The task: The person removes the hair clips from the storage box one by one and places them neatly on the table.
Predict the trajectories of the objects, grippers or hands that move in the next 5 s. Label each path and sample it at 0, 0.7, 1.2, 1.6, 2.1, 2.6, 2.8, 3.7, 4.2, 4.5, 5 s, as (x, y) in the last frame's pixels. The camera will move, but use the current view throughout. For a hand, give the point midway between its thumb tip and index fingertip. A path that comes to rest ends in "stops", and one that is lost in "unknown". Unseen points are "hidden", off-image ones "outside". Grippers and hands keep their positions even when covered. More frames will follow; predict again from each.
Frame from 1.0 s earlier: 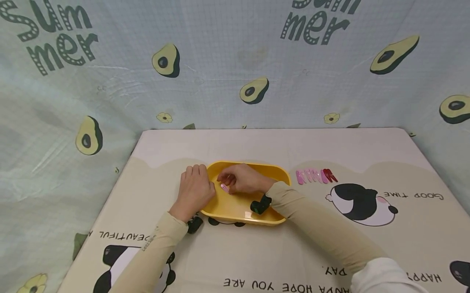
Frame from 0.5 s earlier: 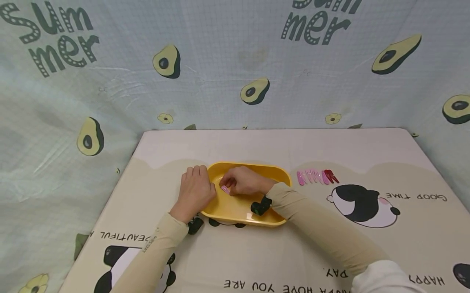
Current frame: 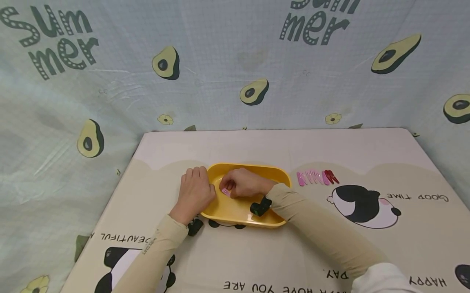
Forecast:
pink hair clip: (226, 191) (228, 190) (228, 190) (227, 185) (233, 178) (242, 175) (250, 174) (288, 159) (311, 158) (319, 162) (330, 168)
right hand: (224, 192) (226, 191) (225, 190) (224, 184) (229, 177) (238, 173) (244, 171) (284, 156) (306, 157) (314, 160) (326, 164)

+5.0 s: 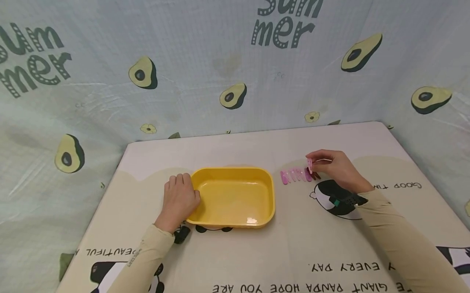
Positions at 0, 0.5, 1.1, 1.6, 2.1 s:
pink hair clip: (310, 165) (318, 168) stops
right hand: (306, 162) (315, 165) stops

